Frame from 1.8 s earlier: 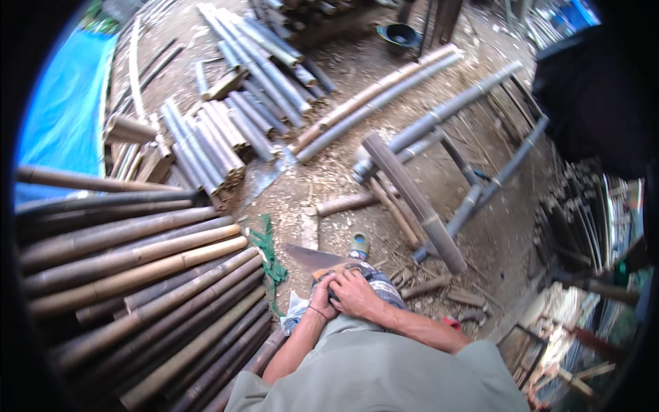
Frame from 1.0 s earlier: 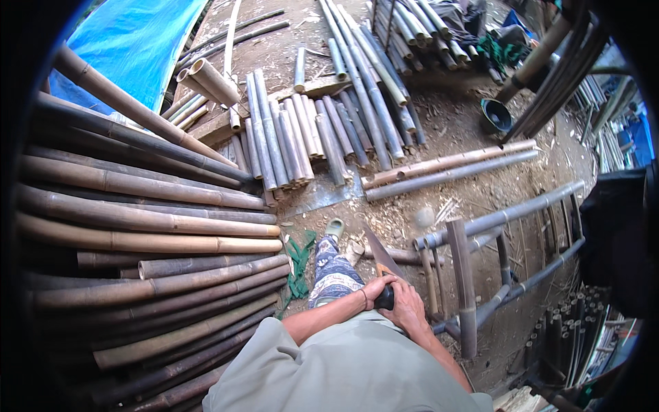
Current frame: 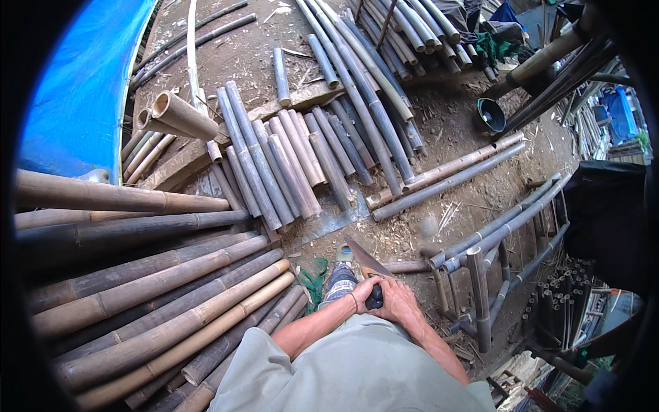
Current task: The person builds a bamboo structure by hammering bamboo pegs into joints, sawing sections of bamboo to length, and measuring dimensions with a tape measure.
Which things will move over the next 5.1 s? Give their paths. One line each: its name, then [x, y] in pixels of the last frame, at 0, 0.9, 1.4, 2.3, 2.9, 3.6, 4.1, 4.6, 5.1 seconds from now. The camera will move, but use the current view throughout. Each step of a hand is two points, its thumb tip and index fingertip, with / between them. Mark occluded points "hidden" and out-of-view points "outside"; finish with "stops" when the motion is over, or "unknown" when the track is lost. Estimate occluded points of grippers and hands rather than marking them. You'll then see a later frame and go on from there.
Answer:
hand saw: [368, 264] [395, 267] [459, 326] [447, 376] [420, 346] [415, 348] [422, 349] stops
left hand: [384, 280]/[390, 287] [392, 275]/[398, 286] [379, 300]/[369, 290] [355, 307]/[348, 299] [377, 270]/[383, 254] [380, 249]/[391, 239] [472, 251]/[486, 249] [474, 261]/[490, 266] [469, 267]/[488, 271]
right hand: [372, 312]/[381, 283] [372, 310]/[393, 286] [399, 346]/[420, 340] [381, 362]/[390, 373] [376, 337]/[382, 345] [375, 330]/[375, 334] [402, 348]/[407, 353] [416, 343]/[421, 351] [437, 357]/[438, 350]

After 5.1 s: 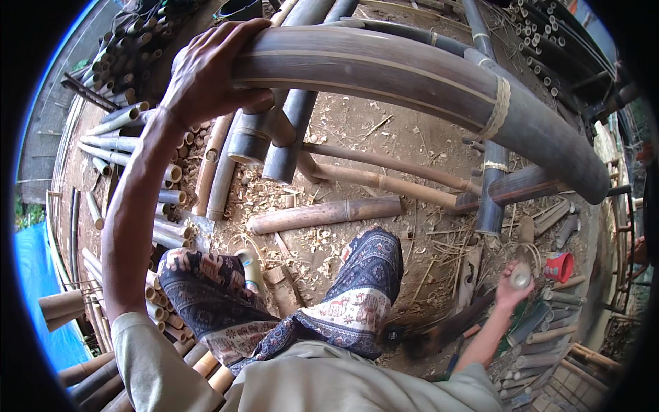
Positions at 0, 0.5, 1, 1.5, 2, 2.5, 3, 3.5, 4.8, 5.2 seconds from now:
wooden club mallet: [524, 252] [467, 301] [434, 208] [448, 185] [439, 136] [437, 145] [440, 183] [446, 126] [455, 122] [460, 118]
thick brown bamboo crossbar with holes: [391, 72] [391, 72] [405, 95] [420, 91] [430, 86] [377, 76] [377, 72] [366, 63] [385, 70] [374, 70]
left hand: [257, 86]/[269, 22] [245, 94]/[265, 48] [244, 105]/[260, 58] [239, 100]/[256, 54] [228, 94]/[250, 51] [245, 93]/[250, 56] [260, 86]/[256, 55] [261, 88]/[257, 57] [267, 92]/[262, 54] [262, 85]/[258, 54]
right hand: [528, 274]/[518, 260] [441, 342]/[435, 300] [443, 232]/[412, 216] [454, 202]/[418, 193] [434, 192]/[389, 179] [456, 210]/[412, 191] [478, 191]/[428, 173] [487, 178]/[433, 160] [495, 184]/[435, 152] [496, 162]/[439, 132]

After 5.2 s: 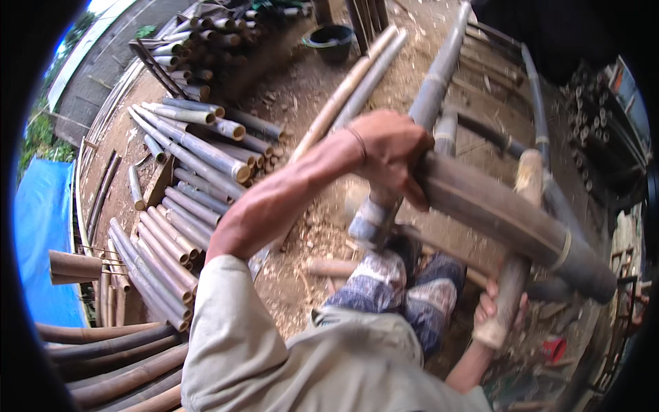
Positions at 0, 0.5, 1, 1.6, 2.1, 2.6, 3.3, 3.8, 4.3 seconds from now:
wooden club mallet: [517, 252] [498, 247] [502, 239] [496, 248] [501, 236] [497, 233] [526, 190] [536, 247] [528, 251]
thick brown bamboo crossbar with holes: [479, 204] [488, 200] [491, 198] [511, 216] [510, 205] [508, 197] [519, 221] [535, 226] [540, 217]
left hand: [417, 205]/[409, 163] [415, 196]/[411, 153] [411, 193]/[404, 150] [407, 195]/[418, 146] [410, 185]/[421, 138] [421, 188]/[420, 138] [408, 195]/[445, 150] [462, 208]/[515, 169] [475, 198]/[516, 159]
right hand: [527, 285]/[500, 253] [513, 277]/[483, 252] [511, 274]/[479, 255] [482, 276]/[449, 265] [488, 265]/[450, 255] [489, 264]/[453, 249] [464, 236]/[487, 215] [492, 266]/[485, 252] [489, 269]/[481, 252]

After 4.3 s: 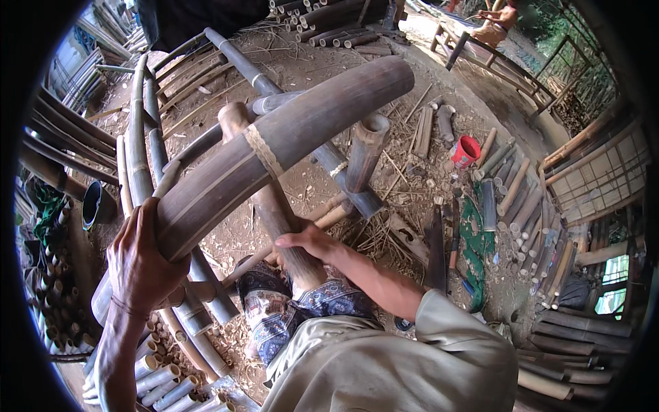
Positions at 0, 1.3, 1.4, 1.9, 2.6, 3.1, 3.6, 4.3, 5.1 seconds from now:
wooden club mallet: [270, 198] [265, 171] [277, 190] [381, 275] [370, 272] stops
thick brown bamboo crossbar with holes: [237, 173] [269, 226] [262, 247] [270, 305] [270, 316] outside [275, 334] [271, 300] [271, 300]
short gray bamboo pole: [286, 104] [323, 134] [315, 160] [284, 218] [249, 222] [260, 147] outside [293, 316] [226, 293]
left hand: [177, 250]/[155, 197] [194, 298]/[171, 244] [198, 316]/[173, 267] [224, 346]/[214, 313] [240, 359]/[224, 318] outside [263, 375]/[316, 381] [363, 349]/[384, 352] [343, 363]/[380, 377]
right hand: [277, 241]/[271, 232] [278, 238]/[278, 210] [295, 261]/[297, 235] [393, 320]/[405, 306] [282, 230]/[296, 200] [296, 297]/[302, 265] [333, 337]/[312, 300] [349, 348]/[356, 355] [336, 352]/[344, 351]

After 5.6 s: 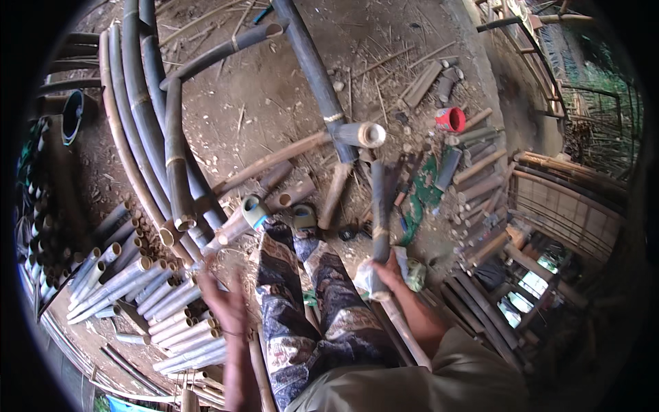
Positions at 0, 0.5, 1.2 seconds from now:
short gray bamboo pole: [380, 221] [367, 116] [367, 116]
short gray bamboo pole: [176, 154] [180, 149] [264, 195]
left hand: [246, 268]/[224, 255] [193, 194]/[196, 202] [320, 318]/[294, 292]
right hand: [370, 262]/[391, 247] [391, 232]/[394, 220] [335, 297]/[332, 269]

